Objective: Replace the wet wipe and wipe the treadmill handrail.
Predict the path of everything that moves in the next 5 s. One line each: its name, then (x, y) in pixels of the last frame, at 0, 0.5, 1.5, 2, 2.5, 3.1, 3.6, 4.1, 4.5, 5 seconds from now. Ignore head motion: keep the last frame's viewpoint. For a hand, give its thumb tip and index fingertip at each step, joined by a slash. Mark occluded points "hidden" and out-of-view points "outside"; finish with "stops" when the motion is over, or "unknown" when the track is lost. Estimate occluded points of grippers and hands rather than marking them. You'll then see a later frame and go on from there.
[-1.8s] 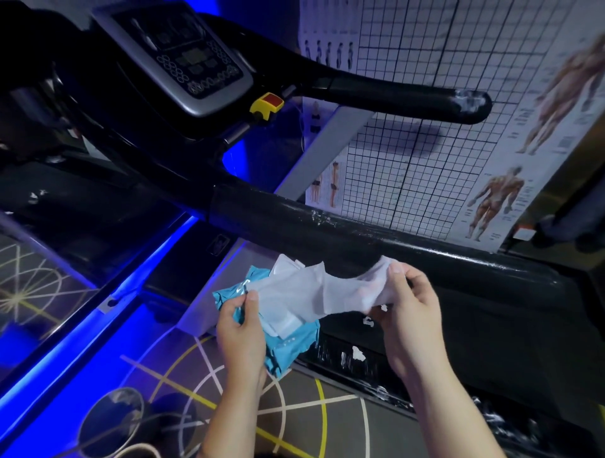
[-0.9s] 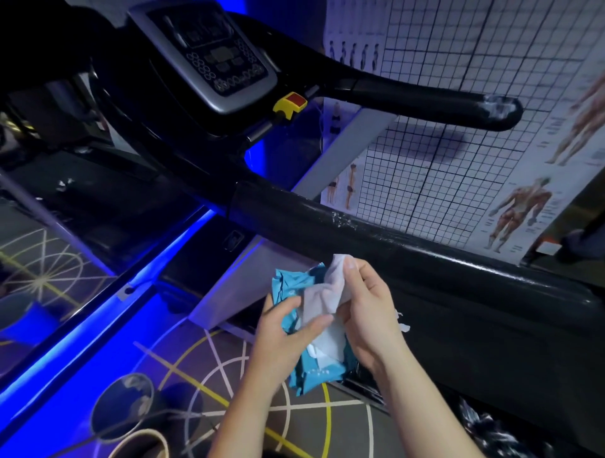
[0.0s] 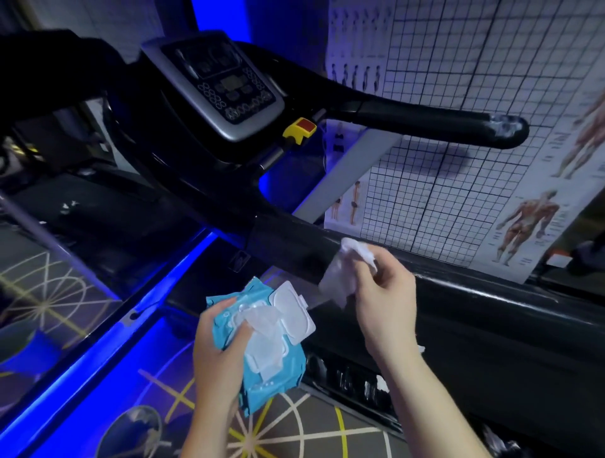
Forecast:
blue wet wipe pack: (262, 345) (171, 271) (233, 154) (287, 175) (305, 186) (343, 196) (386, 213) (428, 220) (475, 212) (585, 191)
white wet wipe: (344, 268) (257, 210) (300, 220) (353, 241) (401, 254) (430, 261) (499, 280) (585, 301) outside outside
left hand: (249, 323)/(235, 302) (159, 260)/(137, 239) (219, 140)/(204, 115) (276, 163)/(263, 140) (291, 174)/(278, 154) (326, 186)/(311, 165) (370, 202)/(353, 181) (413, 210)/(388, 187) (457, 196)/(440, 172) (563, 176)/(550, 150)
right hand: (358, 261)/(347, 248) (251, 230)/(253, 203) (273, 217)/(280, 214) (337, 249)/(342, 237) (387, 267)/(389, 253) (417, 281)/(419, 263) (487, 301)/(489, 283) (581, 315)/(570, 303) outside/(589, 308) outside

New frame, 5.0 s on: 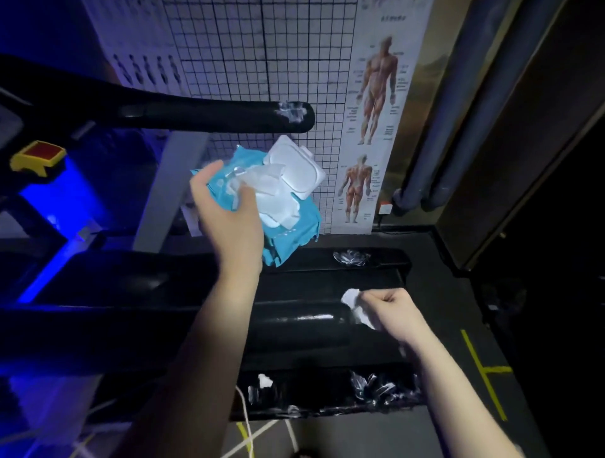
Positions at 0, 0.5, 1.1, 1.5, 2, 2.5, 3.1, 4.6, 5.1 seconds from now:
blue wet wipe pack: (267, 201) (296, 256) (142, 362) (169, 384) outside outside (247, 394) (161, 313) (9, 292)
white wet wipe: (359, 306) (383, 312) (323, 315) (356, 309) (385, 302) (360, 314) (288, 256) (112, 200) outside
left hand: (245, 191)/(220, 169) (272, 251)/(249, 230) (85, 377)/(12, 377) (127, 416)/(46, 428) outside outside (232, 423)/outside (140, 339)/(114, 363) outside
right hand: (363, 303)/(377, 322) (383, 298)/(375, 297) (328, 320)/(321, 320) (352, 303)/(346, 307) (383, 298)/(379, 308) (367, 315)/(360, 319) (286, 254)/(278, 248) (110, 201)/(95, 194) outside

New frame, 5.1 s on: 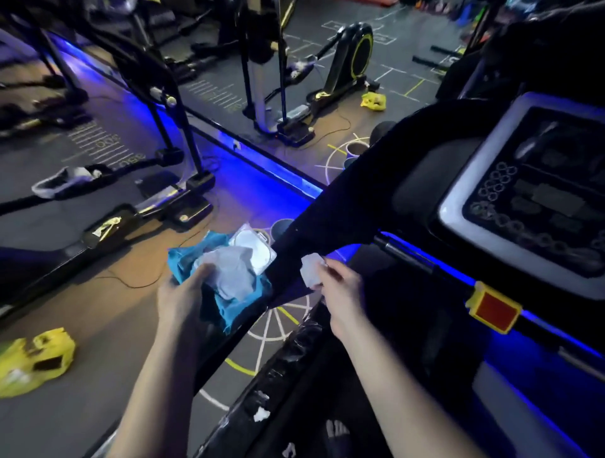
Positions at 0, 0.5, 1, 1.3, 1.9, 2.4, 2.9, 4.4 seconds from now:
blue wet wipe pack: (225, 276) (221, 290) (158, 384) (127, 417) (129, 407) (134, 422) (151, 412) (135, 457)
white wet wipe: (312, 270) (338, 258) (296, 246) (291, 255) (287, 263) (279, 277) (267, 297) (241, 326)
left hand: (213, 267)/(209, 263) (206, 279)/(193, 270) (142, 382)/(122, 372) (110, 418)/(87, 406) (116, 405)/(95, 393) (114, 424)/(96, 409) (128, 416)/(105, 407) (105, 454)/(89, 450)
right hand: (319, 267)/(317, 261) (342, 258)/(337, 249) (308, 259)/(295, 244) (301, 267)/(291, 254) (295, 264)/(286, 256) (284, 286)/(276, 281) (281, 300)/(267, 293) (248, 330)/(238, 330)

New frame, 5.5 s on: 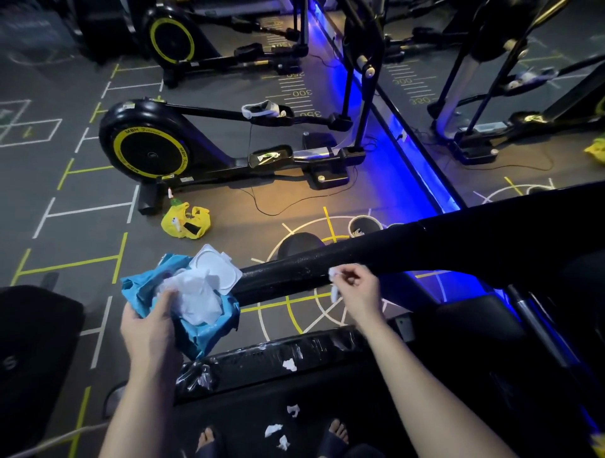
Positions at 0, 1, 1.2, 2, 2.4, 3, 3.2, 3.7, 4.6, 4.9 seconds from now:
blue wet wipe pack: (187, 302) (185, 313) (180, 320) (144, 313) (149, 302) (138, 332) (136, 337) (149, 321) (145, 332) (140, 343)
white wet wipe: (335, 280) (342, 278) (342, 268) (341, 285) (327, 290) (302, 268) (275, 276) (323, 264) (306, 259) (256, 279)
left hand: (174, 288)/(162, 278) (173, 302)/(159, 291) (166, 308)/(153, 299) (128, 303)/(120, 290) (133, 290)/(129, 276) (120, 322)/(104, 312) (116, 328)/(101, 317) (132, 309)/(116, 298) (125, 322)/(107, 315) (119, 329)/(101, 323)
right hand: (335, 279)/(334, 278) (355, 282)/(346, 269) (348, 274)/(340, 265) (341, 294)/(348, 277) (330, 290)/(326, 289) (312, 280)/(305, 269) (288, 287)/(281, 279) (328, 272)/(322, 262) (307, 266)/(303, 261) (263, 284)/(257, 280)

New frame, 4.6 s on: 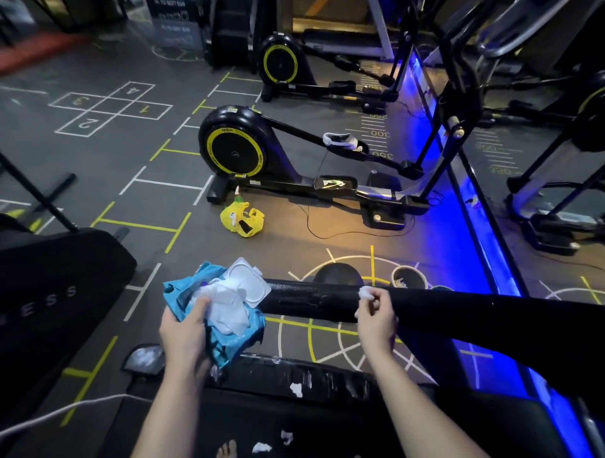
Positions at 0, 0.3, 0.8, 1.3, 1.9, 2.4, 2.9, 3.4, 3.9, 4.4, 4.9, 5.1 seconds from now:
blue wet wipe pack: (219, 310) (211, 317) (170, 296) (163, 296) (193, 286) (227, 292) (230, 302) (211, 304) (206, 295) (219, 299) (251, 291) (261, 303)
white wet wipe: (366, 294) (314, 296) (310, 308) (315, 285) (369, 302) (381, 296) (377, 292) (313, 289) (321, 296) (399, 298) (409, 302) (381, 304)
left hand: (208, 296)/(196, 284) (200, 299)/(188, 289) (161, 281)/(152, 271) (158, 280)/(156, 268) (191, 268)/(186, 260) (222, 276)/(218, 264) (225, 284)/(219, 277) (206, 288)/(201, 275) (202, 278)/(200, 266) (217, 283)/(214, 270) (246, 276)/(240, 264) (255, 285)/(247, 275)
right hand: (365, 301)/(363, 295) (319, 303)/(314, 298) (313, 315)/(310, 310) (320, 298)/(317, 286) (377, 305)/(373, 291) (396, 299)/(384, 289) (383, 304)/(382, 287) (317, 306)/(316, 282) (333, 302)/(331, 290) (404, 304)/(401, 301) (413, 309)/(413, 302) (385, 314)/(380, 306)

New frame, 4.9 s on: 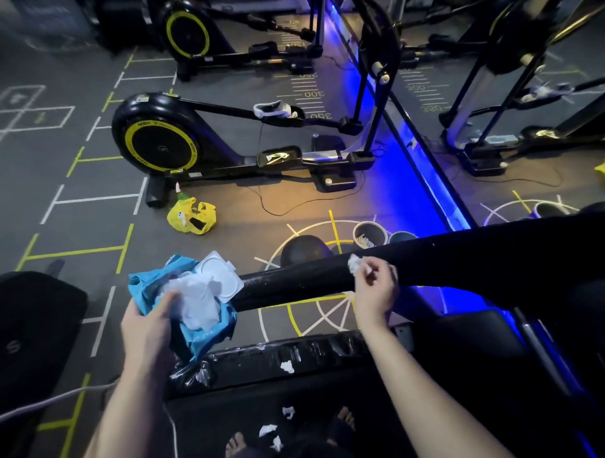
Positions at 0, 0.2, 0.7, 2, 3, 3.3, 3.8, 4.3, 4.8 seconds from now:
blue wet wipe pack: (188, 303) (204, 312) (215, 310) (75, 346) (101, 351) (92, 350) (92, 346) (76, 349) (66, 360)
white wet wipe: (356, 265) (333, 274) (363, 275) (245, 302) (284, 277) (216, 293) (266, 277) (196, 315) (216, 310)
left hand: (177, 290)/(168, 278) (190, 296)/(180, 288) (200, 301)/(191, 292) (62, 325)/(64, 312) (90, 336)/(86, 323) (83, 333)/(80, 321) (82, 327)/(81, 314) (67, 330)/(68, 317) (60, 340)/(62, 325)
right hand: (361, 271)/(360, 265) (338, 283)/(331, 276) (361, 278)/(364, 276) (246, 307)/(244, 302) (288, 287)/(284, 277) (221, 300)/(217, 293) (270, 285)/(266, 277) (198, 321)/(194, 312) (217, 314)/(213, 308)

